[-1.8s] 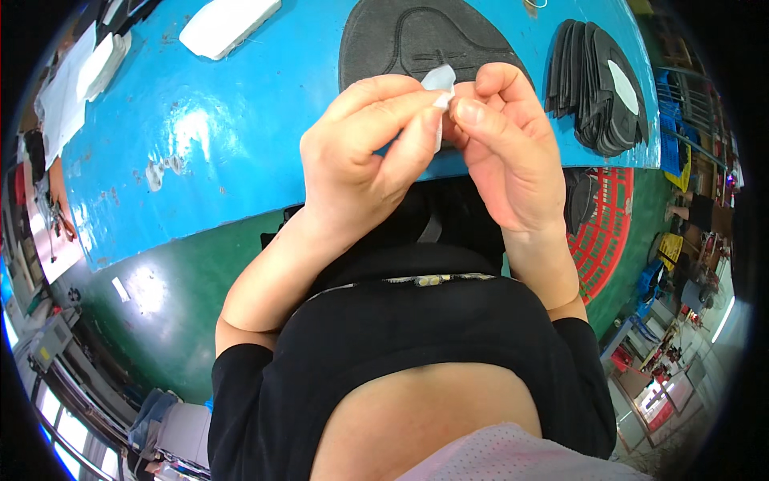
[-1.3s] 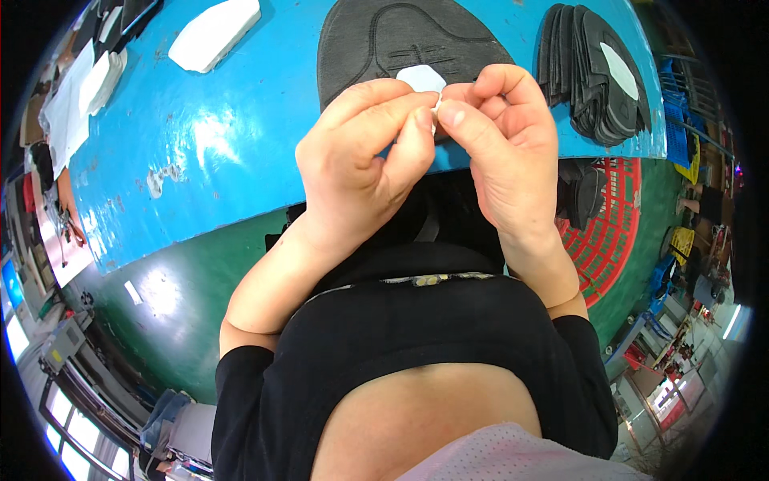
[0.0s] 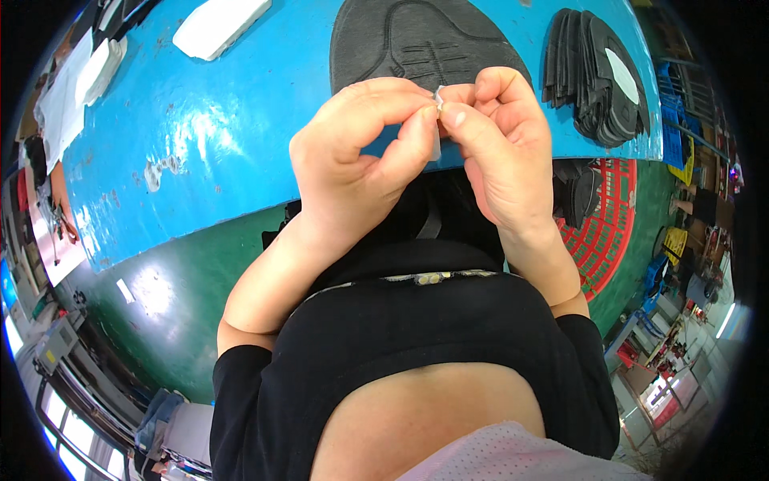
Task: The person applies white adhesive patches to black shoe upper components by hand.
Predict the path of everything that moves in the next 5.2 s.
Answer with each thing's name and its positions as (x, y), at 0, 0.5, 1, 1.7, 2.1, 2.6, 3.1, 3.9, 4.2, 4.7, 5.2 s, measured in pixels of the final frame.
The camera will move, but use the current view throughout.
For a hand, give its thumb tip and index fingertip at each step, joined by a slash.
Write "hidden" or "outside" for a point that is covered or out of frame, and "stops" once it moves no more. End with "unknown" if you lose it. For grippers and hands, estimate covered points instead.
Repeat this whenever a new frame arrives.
white adhesive patch: (437, 114) (443, 115) (472, 102) (476, 108) (430, 108) (402, 117) (415, 92) (425, 122) (420, 102) (423, 97) (453, 112)
left hand: (427, 113)/(424, 107) (423, 109)/(422, 99) (381, 116)/(380, 107) (445, 158)/(443, 129) (390, 133)/(402, 122) (379, 154)/(406, 148) (451, 162)/(429, 148) (420, 154)/(406, 164) (430, 155)/(410, 153) (442, 151)/(431, 138) (419, 159)/(415, 156)
right hand: (452, 110)/(477, 89) (469, 101)/(457, 110) (509, 96)/(493, 97) (532, 112)/(520, 111) (544, 125)/(542, 94) (467, 133)/(467, 125) (455, 133)/(471, 128) (455, 137)/(469, 131) (453, 127)/(466, 119) (452, 138)/(469, 138) (500, 101)/(485, 101)

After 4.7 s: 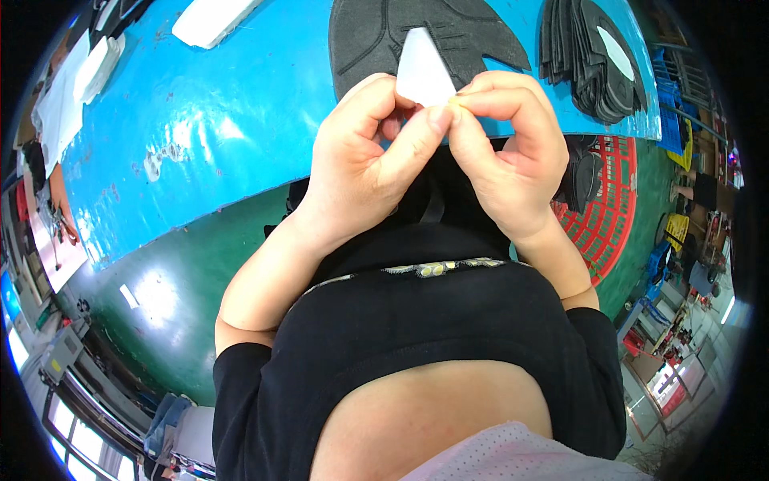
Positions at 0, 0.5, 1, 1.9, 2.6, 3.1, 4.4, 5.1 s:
white adhesive patch: (423, 72) (453, 87) (468, 90) (469, 78) (482, 73) (480, 76) (453, 152) (428, 45)
clear backing film: hidden hidden hidden (386, 207) (376, 204) (368, 202) hidden hidden
left hand: (445, 123)/(433, 113) (422, 134)/(418, 131) (423, 132)/(418, 121) (439, 114)/(434, 117) (433, 113)/(418, 96) (412, 91)/(423, 98) (424, 142)/(427, 127) (402, 39)/(388, 24)
right hand: (454, 111)/(471, 109) (499, 75)/(483, 76) (503, 66)/(485, 55) (512, 80)/(505, 71) (538, 59)/(517, 48) (533, 61)/(518, 53) (483, 128)/(486, 123) (446, 29)/(461, 20)

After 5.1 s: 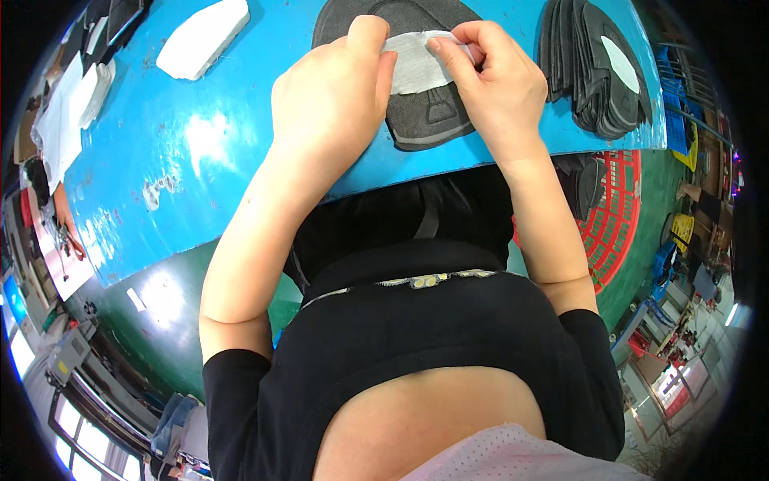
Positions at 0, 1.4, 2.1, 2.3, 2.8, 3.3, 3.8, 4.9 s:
white adhesive patch: (418, 63) (402, 43) (379, 45) (403, 61) (599, 52) (627, 72) stops
black shoe upper: (415, 54) (415, 54) (397, 46) (440, 65) (589, 48) (623, 76) (632, 71) (621, 69)
left hand: (389, 60)/(373, 43) (370, 94)/(381, 62) (337, 92)/(348, 56) (289, 100)/(289, 54) (204, 93)/(198, 66) unknown
right hand: (436, 45)/(452, 34) (446, 42)/(470, 31) (421, 22)/(437, 20) (434, 56)/(441, 43) (642, 55)/(646, 49) (621, 108)/(621, 98) (589, 121)/(593, 111) (491, 75)/(492, 50)

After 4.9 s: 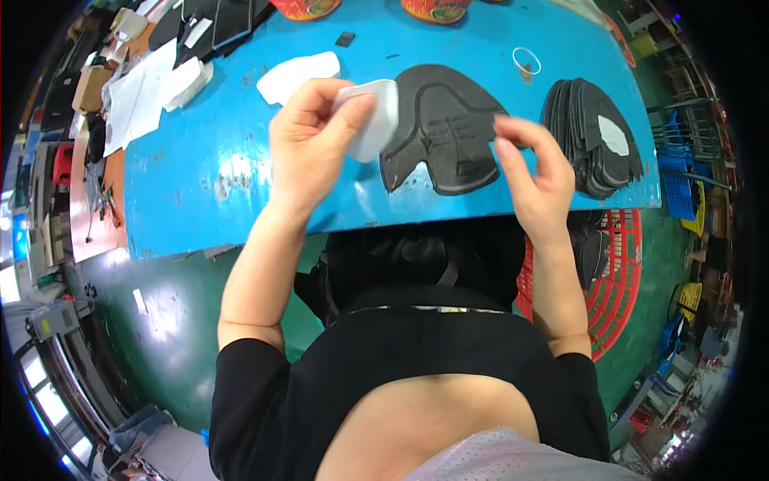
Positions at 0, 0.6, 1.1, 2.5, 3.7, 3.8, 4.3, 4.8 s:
white adhesive patch: (370, 118) (426, 136) (427, 135) (355, 123) (441, 144) (452, 166) (444, 146) (446, 129)
white adhesive patch: hidden hidden hidden (476, 108) (520, 172) (518, 149) hidden hidden
left hand: (359, 98)/(356, 90) (425, 169)/(418, 133) (424, 155)/(422, 141) (309, 122)/(316, 119) (435, 119)/(441, 121) (456, 147)/(455, 144) (418, 143)/(419, 115) (420, 125)/(424, 102)
right hand: (498, 145)/(500, 126) (437, 134)/(459, 118) (446, 140)/(453, 125) (518, 111)/(519, 106) (466, 188)/(462, 144) (470, 159)/(474, 116) (477, 139)/(483, 140) (470, 124)/(484, 123)

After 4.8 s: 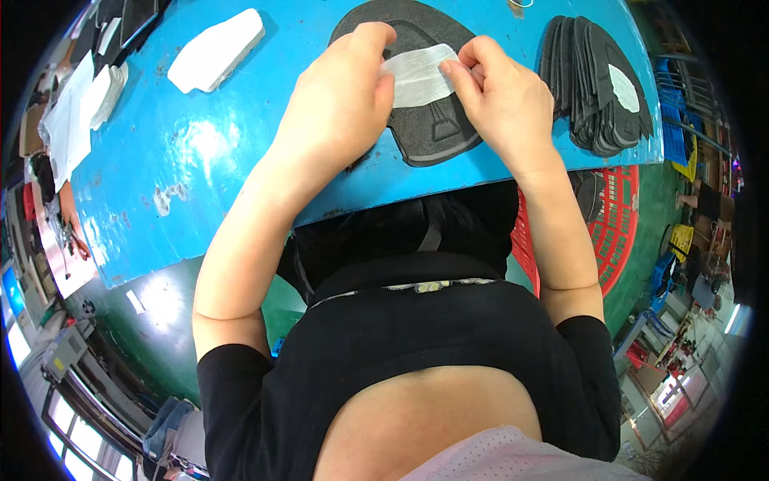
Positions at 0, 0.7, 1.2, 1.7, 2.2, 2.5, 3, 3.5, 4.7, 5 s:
white adhesive patch: (419, 76) (426, 72) (416, 74) (429, 76) (620, 77) stops
black shoe upper: (415, 70) (415, 70) (407, 66) (423, 65) (614, 78) stops
white adhesive patch: hidden (562, 152) (578, 123) (568, 123) (554, 124) (541, 125) (411, 103) (411, 136) (434, 136) (441, 112)
left hand: (383, 72)/(386, 42) (426, 186)/(426, 89) (403, 186)/(376, 77) (442, 141)/(421, 34) (423, 183)/(413, 103) (520, 165)/(512, 95) (393, 119)/(398, 111) (396, 138)/(398, 129) (406, 116)/(427, 108) (431, 133)/(430, 121)
right hand: (450, 66)/(468, 63) (493, 120)/(453, 76) (470, 68)/(494, 56) (491, 67)/(501, 68) (654, 97)/(661, 94) (618, 71)/(568, 31) (444, 104)/(444, 75) (474, 104)/(468, 70) (464, 131)/(488, 109) (468, 137)/(489, 104)

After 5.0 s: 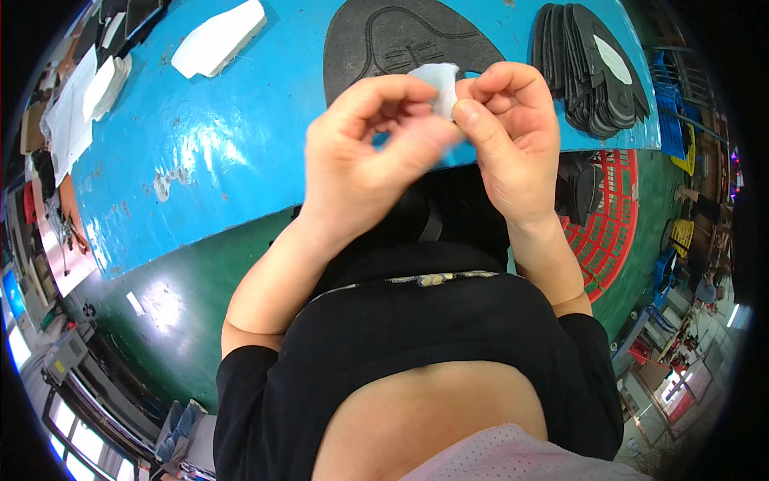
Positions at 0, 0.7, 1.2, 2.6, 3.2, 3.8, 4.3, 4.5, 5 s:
white adhesive patch: (437, 88) (430, 100) (473, 94) (419, 59) (401, 66) (402, 62) (414, 63) (413, 64) (424, 62)
black shoe upper: (406, 48) (406, 48) (406, 48) (406, 48) (406, 48) (406, 48) (406, 48) (406, 48) (423, 59)
left hand: (428, 106)/(427, 97) (422, 111)/(418, 105) (245, 85)/(262, 87) (381, 80)/(369, 61) (385, 96)/(381, 59) (339, 103)/(322, 68) (379, 109)/(385, 70) (367, 114)/(358, 77) (308, 161)/(292, 95)
right hand: (465, 110)/(484, 79) (432, 120)/(438, 113) (518, 80)/(502, 75) (442, 42)/(448, 23) (419, 94)/(420, 36) (364, 158)/(352, 67) (442, 70)/(460, 16) (463, 57)/(480, 17) (475, 41)/(485, 35)

